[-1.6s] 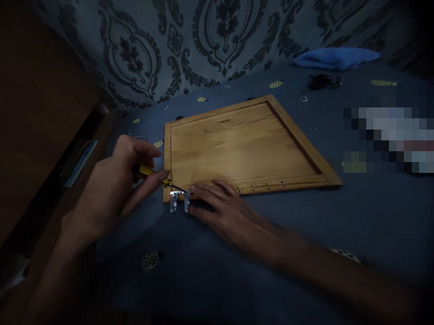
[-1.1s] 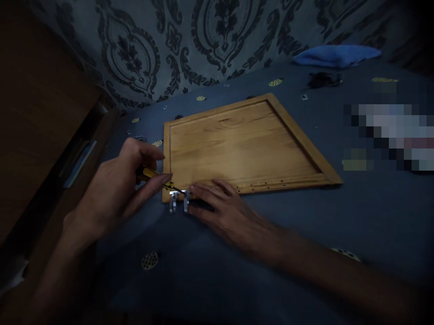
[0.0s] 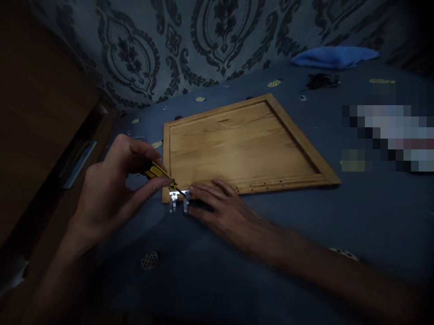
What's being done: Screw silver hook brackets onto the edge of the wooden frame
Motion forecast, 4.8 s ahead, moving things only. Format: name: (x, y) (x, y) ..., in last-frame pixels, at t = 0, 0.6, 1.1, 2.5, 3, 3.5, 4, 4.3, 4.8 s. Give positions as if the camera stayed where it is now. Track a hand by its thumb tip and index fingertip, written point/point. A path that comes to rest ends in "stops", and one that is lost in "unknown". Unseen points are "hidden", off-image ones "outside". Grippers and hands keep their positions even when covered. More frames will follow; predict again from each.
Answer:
left hand: (165, 179)/(154, 157) (151, 176)/(146, 150) (153, 176)/(153, 150) (170, 179)/(177, 171) (169, 187)/(177, 183) (158, 180)/(166, 162) (164, 182)/(172, 171) (167, 185)/(175, 176) (154, 176)/(159, 163)

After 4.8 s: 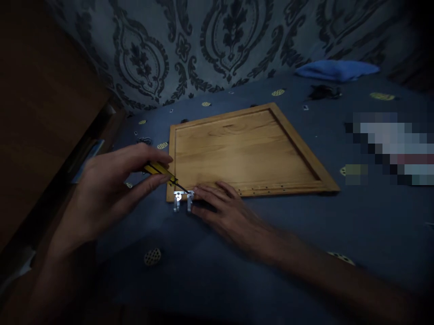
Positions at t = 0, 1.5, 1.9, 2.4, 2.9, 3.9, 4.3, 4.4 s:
yellow and black screwdriver: (165, 174) (152, 170) (164, 160) (169, 161) (156, 163) stops
left hand: (166, 174)/(171, 163) (145, 166)/(146, 158) (155, 157)/(154, 157) (162, 164)/(160, 168) (133, 159)/(130, 155) (132, 170)/(129, 164) stops
right hand: (203, 214)/(187, 209) (254, 205)/(239, 190) (252, 201)/(241, 187) (240, 195)/(231, 187) (236, 196)/(227, 189) (236, 197)/(228, 189) (236, 198)/(224, 190) (235, 198)/(223, 190)

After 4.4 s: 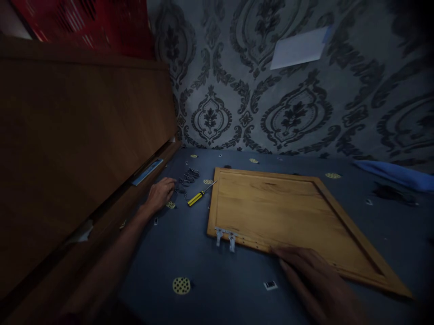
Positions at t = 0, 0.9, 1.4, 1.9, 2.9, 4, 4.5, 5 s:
silver hook bracket: (181, 190) (216, 211) (230, 247) (251, 247) (249, 246) stops
left hand: (178, 192)/(178, 185) (207, 210)/(199, 210) (231, 239)/(222, 237) (244, 249)/(242, 236) (247, 260)/(243, 243) (247, 261)/(248, 231) (245, 264)/(244, 240) (241, 262)/(244, 235)
right hand: (283, 265)/(268, 250) (267, 262)/(251, 240) (240, 263)/(229, 259) (249, 255)/(248, 266) (247, 250)/(246, 263) (260, 263)/(243, 250) stops

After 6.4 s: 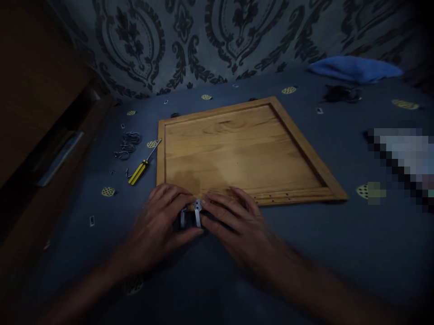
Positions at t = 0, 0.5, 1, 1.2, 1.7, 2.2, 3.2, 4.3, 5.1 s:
left hand: (201, 226)/(199, 204) (186, 228)/(187, 200) (188, 227)/(187, 205) (191, 233)/(186, 201) (161, 199)/(163, 181) (153, 191)/(157, 179) (110, 173)/(117, 174) (180, 190)/(176, 198) (199, 196)/(196, 203)

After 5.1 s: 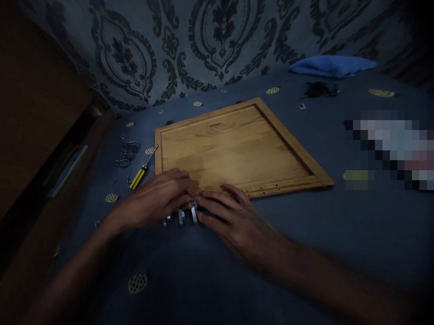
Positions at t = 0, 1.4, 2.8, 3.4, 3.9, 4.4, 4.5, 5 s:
yellow and black screwdriver: (143, 170) (143, 170) (143, 170) (138, 157) (200, 155) (200, 168) (199, 168) (196, 173)
left hand: (193, 193)/(191, 201) (196, 234)/(194, 207) (199, 223)/(198, 209) stops
right hand: (209, 218)/(193, 216) (207, 219)/(192, 216) (211, 198)/(186, 198) (140, 162)/(139, 161) (179, 159)/(192, 169) (179, 174)/(189, 181) (180, 175)/(189, 183) (176, 181)/(185, 186)

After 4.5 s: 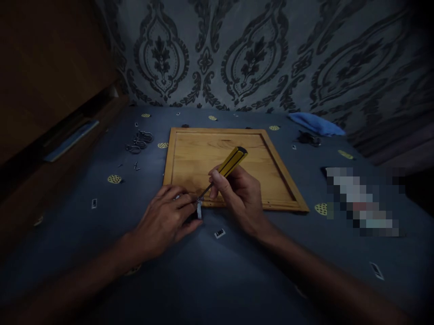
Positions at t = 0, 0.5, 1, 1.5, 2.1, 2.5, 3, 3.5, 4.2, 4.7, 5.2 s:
yellow and black screwdriver: (224, 170) (222, 173) (212, 171) (216, 172) (212, 176) (217, 175) (217, 176) (214, 176) (216, 177) (216, 174) (214, 173)
right hand: (211, 171)/(211, 180) (207, 175)/(208, 182) (201, 179)/(205, 182) (204, 177)/(195, 167) (204, 181)/(200, 172) (204, 180)/(206, 172) (199, 182)/(209, 181) (204, 181)/(204, 178) (199, 182)/(205, 179) (202, 179)/(210, 176) (200, 182)/(204, 175)

